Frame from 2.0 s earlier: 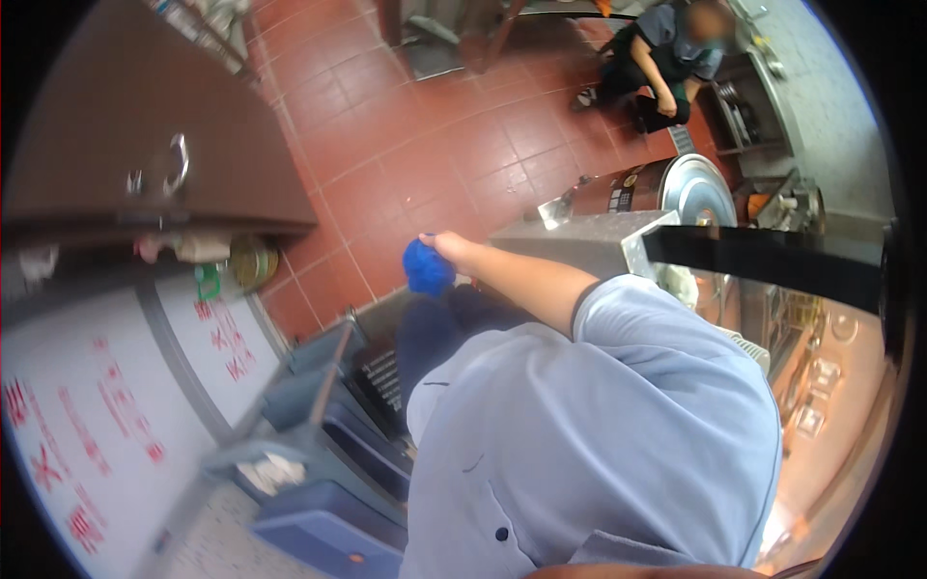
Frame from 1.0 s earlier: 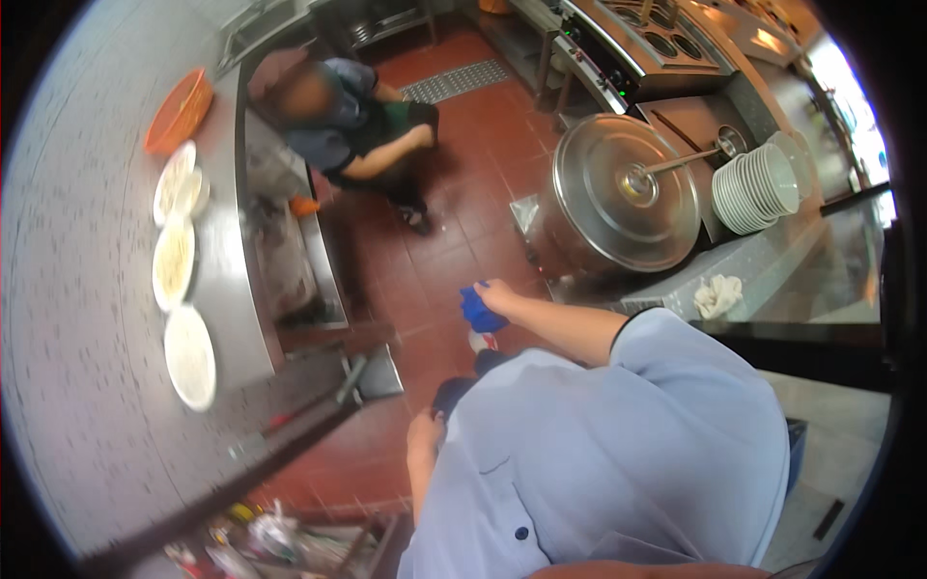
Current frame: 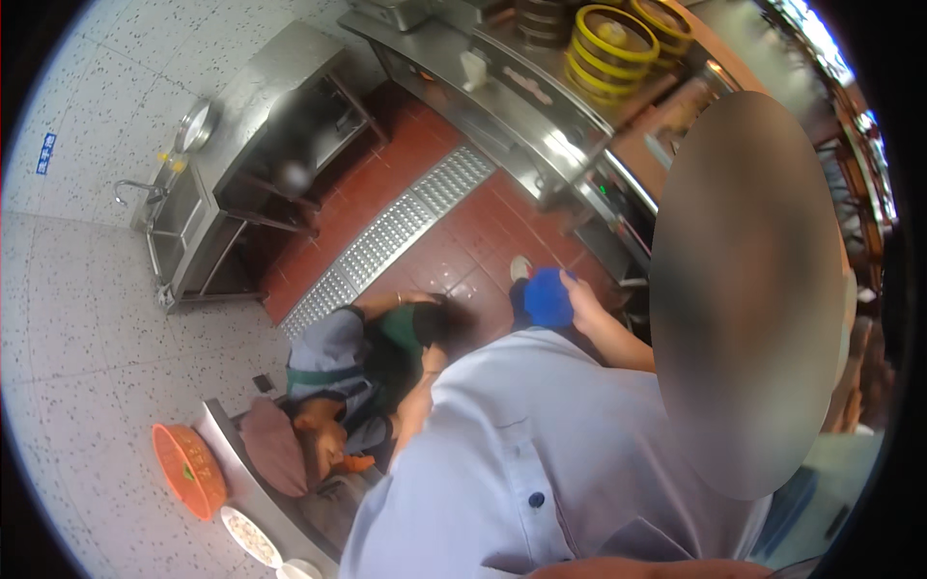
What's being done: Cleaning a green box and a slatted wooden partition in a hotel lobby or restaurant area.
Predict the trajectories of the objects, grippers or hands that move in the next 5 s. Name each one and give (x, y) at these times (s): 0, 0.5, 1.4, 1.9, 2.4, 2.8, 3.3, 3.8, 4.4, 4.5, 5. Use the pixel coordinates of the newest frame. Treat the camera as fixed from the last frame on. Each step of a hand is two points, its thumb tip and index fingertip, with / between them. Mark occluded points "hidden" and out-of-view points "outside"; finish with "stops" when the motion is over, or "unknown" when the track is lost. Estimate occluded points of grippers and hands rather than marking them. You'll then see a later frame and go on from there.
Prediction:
blue cleaning cloth: (547, 298) (466, 160) (219, 183) (173, 217) (159, 211) (162, 209) (162, 206) (165, 206) (170, 213) (177, 214) (179, 207)
chrome faucet lever: hidden hidden (146, 169) (145, 185) (147, 196) (149, 195) (144, 196) hidden hidden hidden (146, 197)
left hand: (450, 346)/(441, 345) (418, 194)/(427, 199) (225, 179)/(224, 183) (169, 217)/(172, 216) (156, 206)/(161, 204) (159, 205)/(165, 203) (158, 202)/(164, 200) (161, 202)/(166, 200) (170, 216)/(175, 210) (171, 218)/(177, 213) (171, 208)/(177, 206)
right hand: (563, 270)/(549, 277) (466, 135)/(463, 148) (206, 175)/(219, 173) (163, 194)/(163, 186) (167, 195)/(168, 198) (169, 198)/(172, 197) (165, 197)/(167, 198) (164, 195)/(167, 194) (164, 202)/(167, 197) (162, 197)/(162, 191) (167, 198)/(169, 197)

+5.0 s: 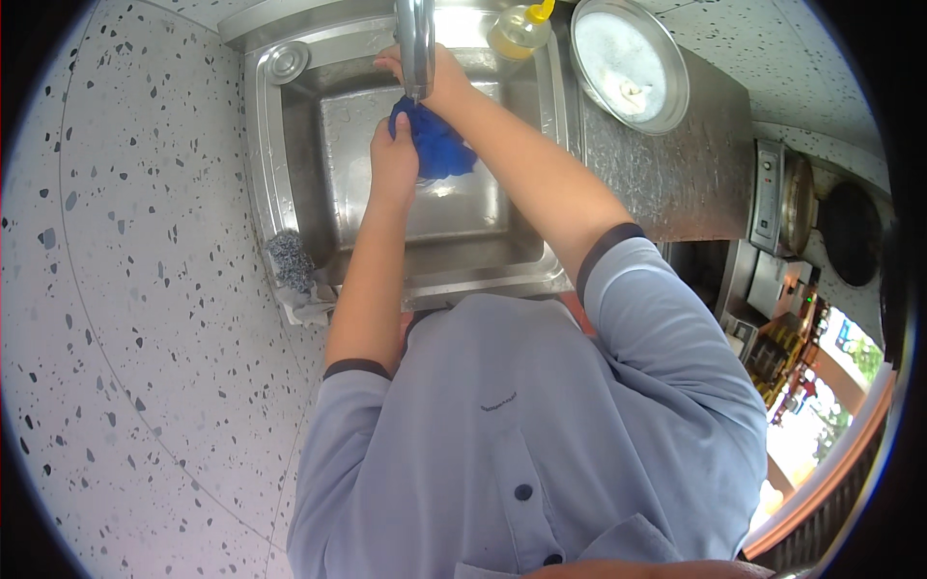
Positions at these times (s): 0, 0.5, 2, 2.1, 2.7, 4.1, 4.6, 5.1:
blue cleaning cloth: (433, 142) (430, 142) (425, 145) (425, 145) (386, 131) (410, 160) (446, 153) (403, 160)
left hand: (398, 114)/(411, 116) (401, 109)/(416, 111) (405, 122)/(416, 123) (405, 122)/(415, 123) (360, 148)/(369, 136) (390, 137)/(424, 123) (403, 116)/(423, 121) (400, 133)/(430, 131)
right hand: (386, 63)/(387, 59) (394, 65)/(396, 68) (395, 65)/(393, 62) (395, 65)/(394, 59) (388, 131)/(392, 126) (407, 114)/(405, 125) (425, 116)/(432, 130) (395, 159)/(391, 148)

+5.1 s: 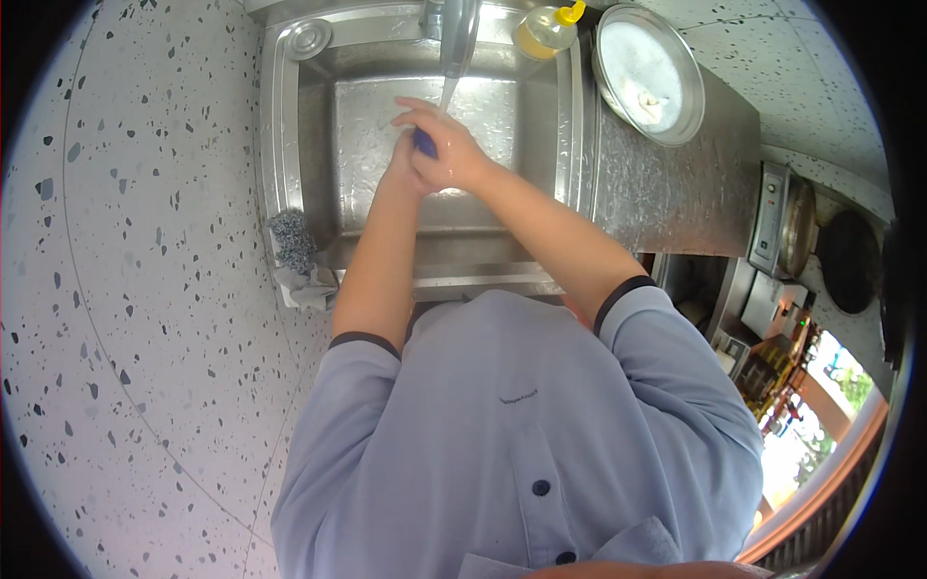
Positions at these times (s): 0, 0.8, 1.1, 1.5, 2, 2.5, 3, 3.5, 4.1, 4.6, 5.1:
blue cleaning cloth: (424, 142) (446, 139) (437, 130) (455, 151) (466, 132) (444, 141) (444, 173) (454, 183) (462, 189) (466, 197) (466, 209)
left hand: (422, 117)/(453, 118) (425, 115)/(451, 112) (427, 117)/(454, 118) (428, 114)/(451, 129) (444, 103)/(448, 121) (421, 117)/(444, 121) (452, 188)/(453, 161) (485, 202)/(471, 189) (454, 196)/(474, 183) (491, 218)/(491, 206) (479, 229)/(458, 219)
right hand: (419, 138)/(417, 127) (445, 105)/(444, 95) (420, 127)/(427, 121) (430, 106)/(432, 110) (434, 48)/(439, 55) (430, 100)/(424, 99) (422, 154)/(423, 154) (417, 162)/(419, 170) (454, 173)/(442, 151) (445, 176)/(437, 179) (452, 176)/(452, 184)

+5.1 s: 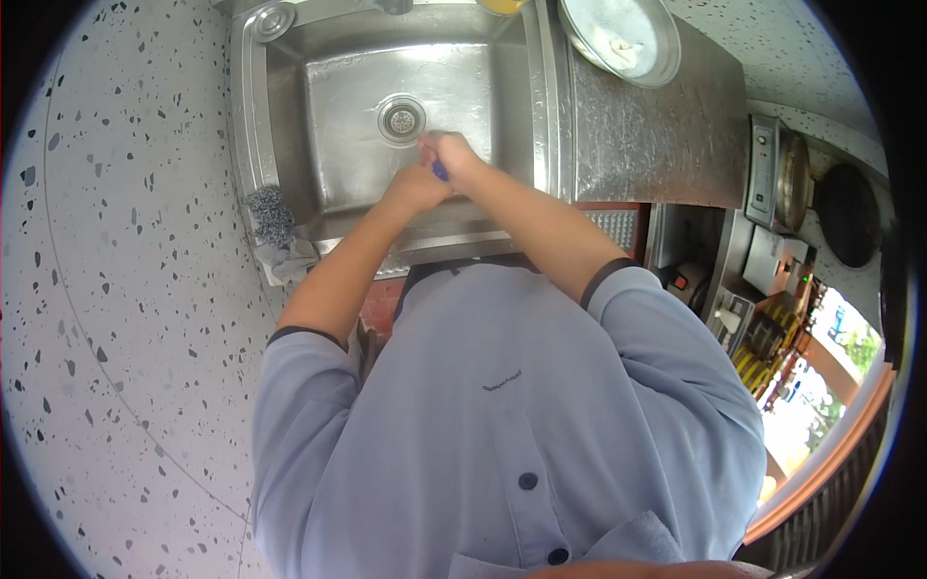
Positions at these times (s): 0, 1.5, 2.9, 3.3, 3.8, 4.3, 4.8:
blue cleaning cloth: (439, 169) (681, 323) (608, 450) (564, 487) (510, 513) (508, 539) (549, 537)
left hand: (455, 188)/(433, 181) (693, 302)/(694, 290) (661, 436)/(657, 432) (627, 482)/(623, 479) (559, 513)/(553, 512) (530, 537)/(531, 534) (575, 519)/(575, 515)
right hand: (421, 137)/(421, 145) (689, 327)/(685, 313) (602, 460)/(601, 453) (559, 495)/(558, 490) (504, 518)/(508, 514) (507, 543)/(506, 539) (550, 539)/(550, 536)

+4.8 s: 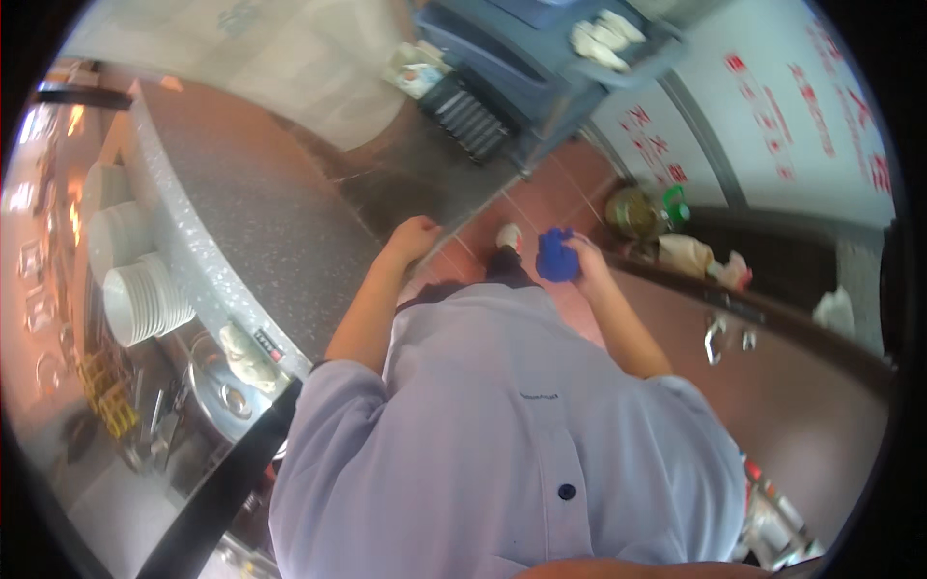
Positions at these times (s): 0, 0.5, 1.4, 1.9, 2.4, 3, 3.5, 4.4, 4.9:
blue cleaning cloth: (556, 255) (253, 130) outside outside outside outside outside hidden hidden
beige patterned doorway curtain: (275, 58) (275, 58) outside outside outside outside hidden hidden hidden
left hand: (439, 228)/(433, 230) (349, 201)/(352, 206) (230, 52)/(233, 56) outside outside outside outside unknown
right hand: (565, 242)/(560, 232) (241, 120)/(231, 125) outside outside outside outside outside unknown

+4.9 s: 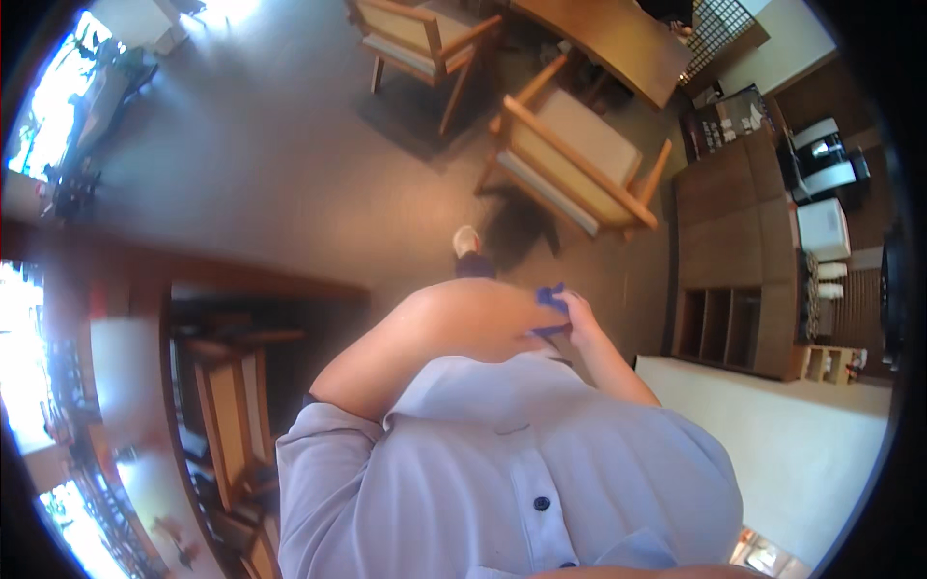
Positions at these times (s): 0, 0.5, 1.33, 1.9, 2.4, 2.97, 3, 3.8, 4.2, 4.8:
blue cleaning cloth: (552, 305) (327, 26) outside outside outside outside outside outside outside outside
left hand: (529, 347)/(550, 327) (300, 58)/(303, 62) outside outside outside outside outside outside outside outside
right hand: (556, 293)/(552, 291) (326, 14)/(328, 19) outside outside outside outside outside outside outside outside

